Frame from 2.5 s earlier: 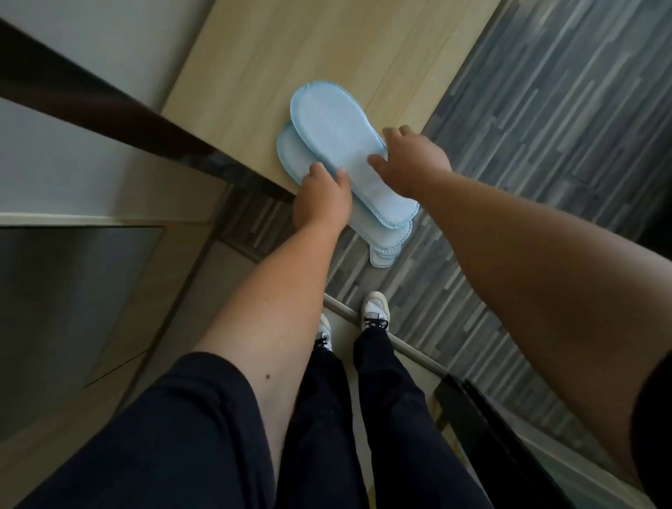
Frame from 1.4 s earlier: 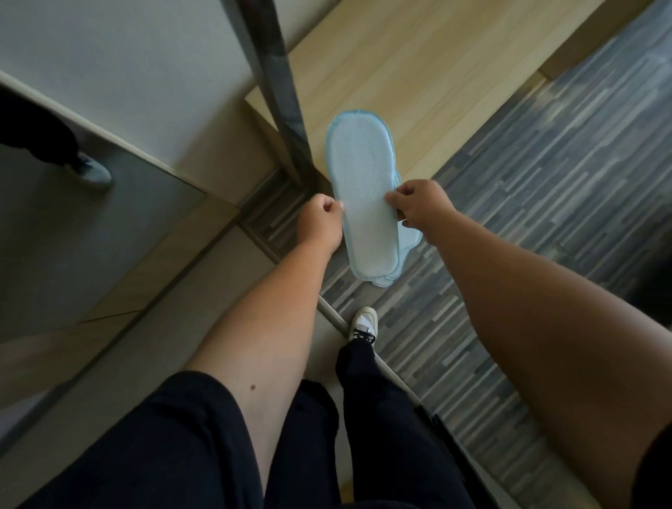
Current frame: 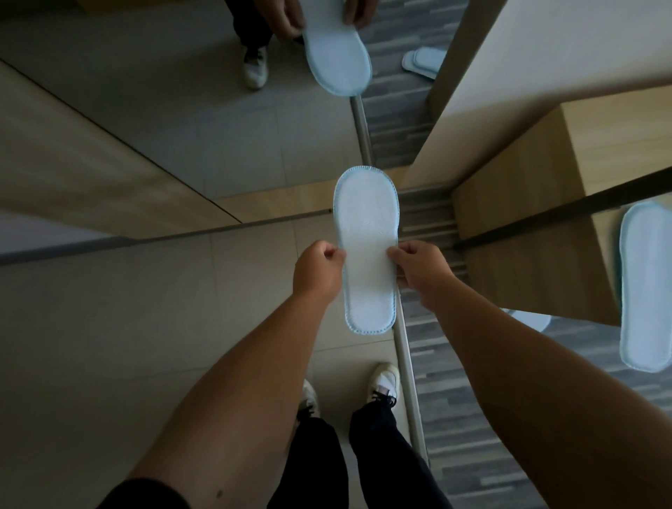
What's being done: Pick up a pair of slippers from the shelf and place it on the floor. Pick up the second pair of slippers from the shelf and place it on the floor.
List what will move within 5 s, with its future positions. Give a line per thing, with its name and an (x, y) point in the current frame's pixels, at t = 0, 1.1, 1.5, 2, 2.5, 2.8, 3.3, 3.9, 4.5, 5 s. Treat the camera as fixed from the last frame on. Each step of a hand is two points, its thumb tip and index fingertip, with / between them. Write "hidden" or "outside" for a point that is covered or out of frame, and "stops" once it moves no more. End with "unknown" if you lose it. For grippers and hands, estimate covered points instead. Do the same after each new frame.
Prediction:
blue slipper with white sole: (369, 250) (367, 266) (367, 251) (366, 248) (366, 249) (365, 241) stops
left hand: (341, 249)/(342, 256) (354, 256)/(353, 265) (351, 246)/(350, 249) (348, 242)/(348, 243) (350, 246)/(348, 246) (333, 270)/(330, 268) (343, 335)/(327, 275) (565, 370)/(561, 286) outside/(640, 266) (621, 277)/(604, 277)
right hand: (387, 250)/(387, 257) (378, 256)/(378, 260) (374, 240)/(376, 243) (375, 238)/(379, 242) (377, 236)/(383, 241) (395, 267)/(402, 272) (419, 354)/(441, 304) outside outside outside

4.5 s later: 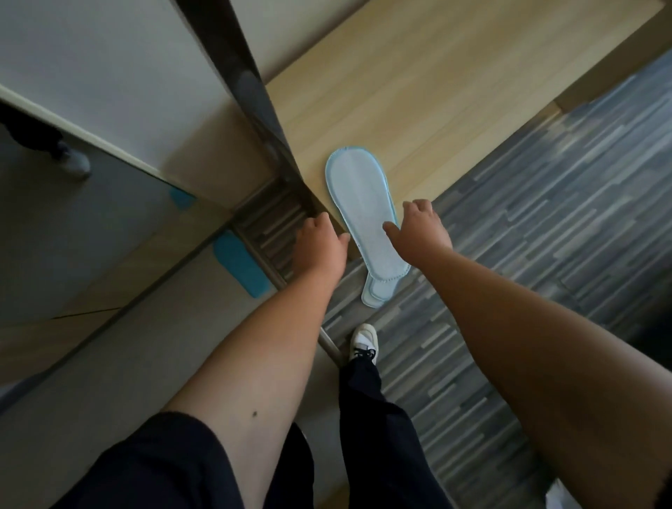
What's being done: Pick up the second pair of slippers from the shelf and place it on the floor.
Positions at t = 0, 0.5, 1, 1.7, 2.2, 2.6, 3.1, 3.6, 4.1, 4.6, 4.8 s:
blue slipper with white sole: (366, 213) (364, 212) (326, 271) (66, 402) (62, 360) (156, 344) (202, 305) (205, 299) stops
left hand: (346, 232)/(325, 217) (340, 222)/(339, 225) (299, 271)/(299, 275) (28, 413)/(41, 421) (70, 372)/(90, 364) (132, 351)/(143, 348) (188, 307)/(193, 311) (188, 299)/(193, 303) (189, 299)/(193, 304) (184, 340)/(187, 346) (179, 368)/(178, 364)
right hand: (387, 222)/(406, 206) (389, 210)/(393, 212) (349, 272)/(349, 276) (83, 391)/(86, 395) (73, 383)/(87, 375) (170, 331)/(169, 332) (213, 297)/(213, 300) (211, 291)/(215, 292) (213, 289)/(217, 291) (215, 313)/(222, 309) (213, 342)/(220, 330)

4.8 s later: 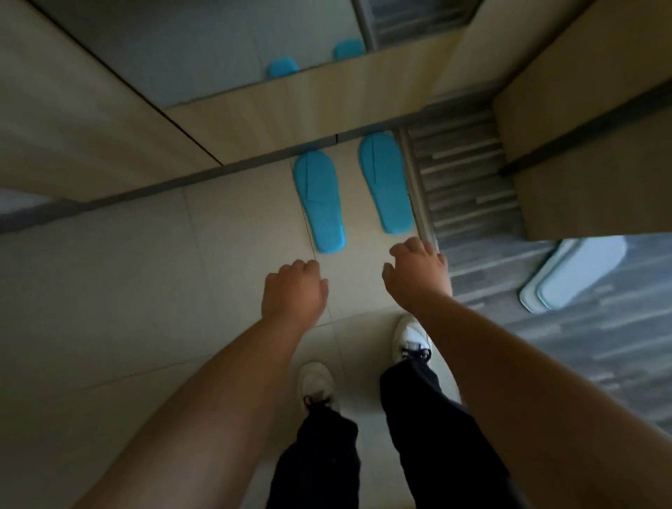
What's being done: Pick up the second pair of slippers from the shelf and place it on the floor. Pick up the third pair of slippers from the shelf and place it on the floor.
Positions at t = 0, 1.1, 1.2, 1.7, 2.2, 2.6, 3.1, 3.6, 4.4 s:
blue slipper with white sole: (581, 271) (581, 271) (581, 271) (581, 271) (581, 271) (583, 269) (671, 316) (642, 342) (457, 311)
left hand: (322, 276)/(311, 269) (644, 347)/(631, 307) (653, 347)/(635, 311) outside/(652, 289) (605, 267)/(593, 267) (578, 259)/(567, 254) outside/(661, 298) (638, 320)/(637, 324) (427, 299)/(426, 313)
right hand: (390, 261)/(394, 249) (671, 387)/outside outside outside (618, 288)/(616, 294) (596, 279)/(589, 282) outside (650, 358)/(656, 366) (485, 312)/(488, 317)

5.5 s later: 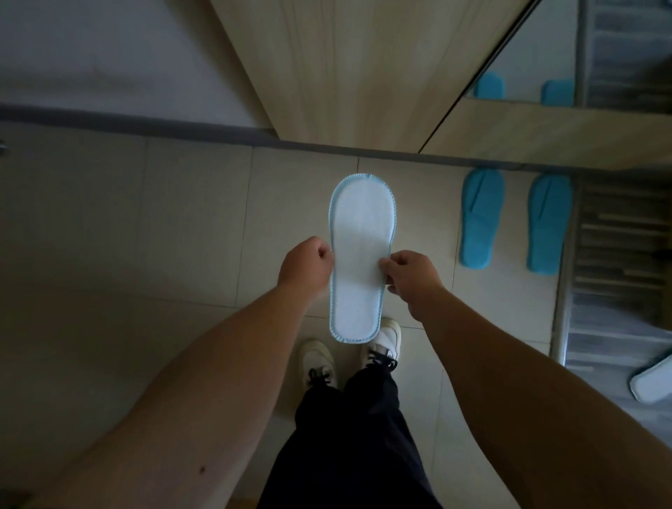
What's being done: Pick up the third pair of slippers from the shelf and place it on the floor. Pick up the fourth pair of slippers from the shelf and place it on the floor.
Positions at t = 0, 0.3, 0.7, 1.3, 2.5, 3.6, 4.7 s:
blue slipper with white sole: (359, 258) (362, 228) (366, 211) (342, 228) (336, 206) (339, 197) (339, 197)
left hand: (327, 253)/(327, 260) (335, 230)/(329, 228) (364, 208)/(368, 217) (319, 219)/(328, 223) (318, 191)/(316, 196) (369, 274)/(379, 234) outside
right hand: (382, 261)/(382, 268) (381, 237)/(381, 245) (374, 215)/(375, 227) (362, 212)/(365, 213) (352, 198)/(354, 202) (416, 305)/(439, 290) outside

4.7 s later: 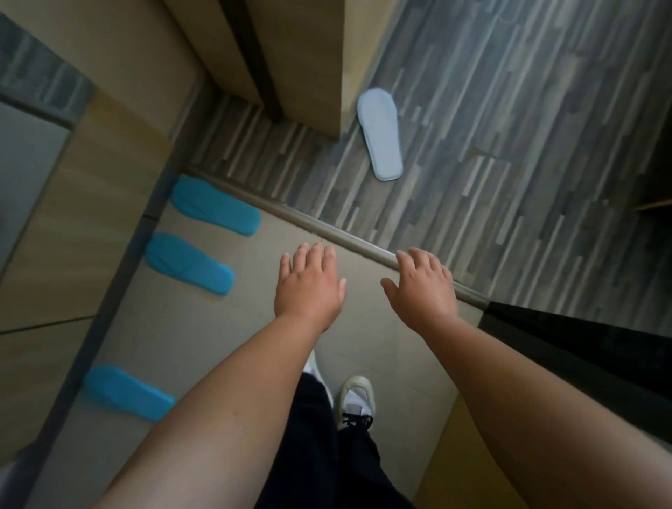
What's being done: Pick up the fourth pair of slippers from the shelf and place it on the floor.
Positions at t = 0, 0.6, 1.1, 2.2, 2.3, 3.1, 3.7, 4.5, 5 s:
blue slipper with white sole: (381, 134) (381, 134) (381, 134) (405, 118) (399, 119) (264, 193) (117, 392) outside outside
left hand: (343, 274)/(327, 240) (372, 164)/(362, 140) (377, 132)/(362, 130) (384, 112)/(387, 121) (378, 115)/(380, 123) (245, 211)/(245, 215) (102, 425)/(108, 429) outside outside
right hand: (385, 277)/(400, 254) (421, 166)/(436, 158) (413, 134)/(421, 131) (423, 124)/(421, 131) (420, 123)/(417, 128) (281, 176)/(284, 186) (131, 380)/(132, 387) outside/(71, 508) (41, 502)/(56, 499)

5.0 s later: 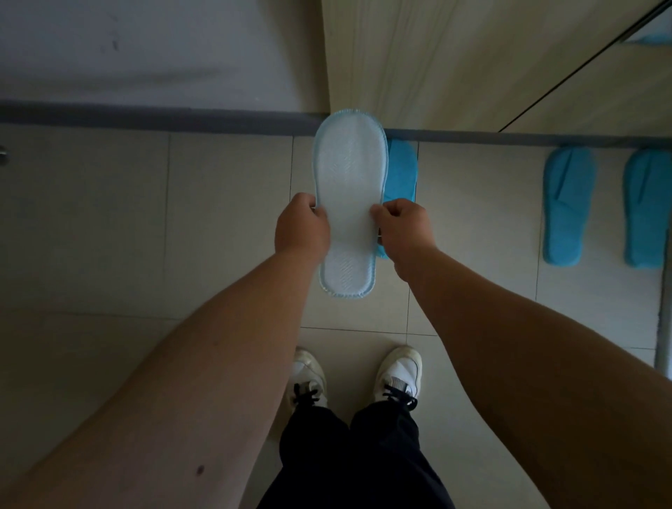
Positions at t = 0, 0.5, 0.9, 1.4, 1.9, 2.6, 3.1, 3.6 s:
blue slipper with white sole: (350, 204) (364, 209) (338, 212) (300, 228) (312, 212) (316, 200) stops
left hand: (317, 206)/(317, 208) (365, 188)/(365, 212) (310, 201)/(322, 213) (265, 219)/(273, 222) (285, 201)/(289, 206) (292, 183)/(292, 189) (290, 181)/(290, 187) (285, 173)/(282, 180)
right hand: (375, 205)/(373, 217) (362, 210)/(364, 217) (363, 206)/(374, 201) (319, 222)/(322, 227) (331, 203)/(332, 212) (331, 188)/(333, 197) (332, 188)/(334, 194) (330, 186)/(336, 191)

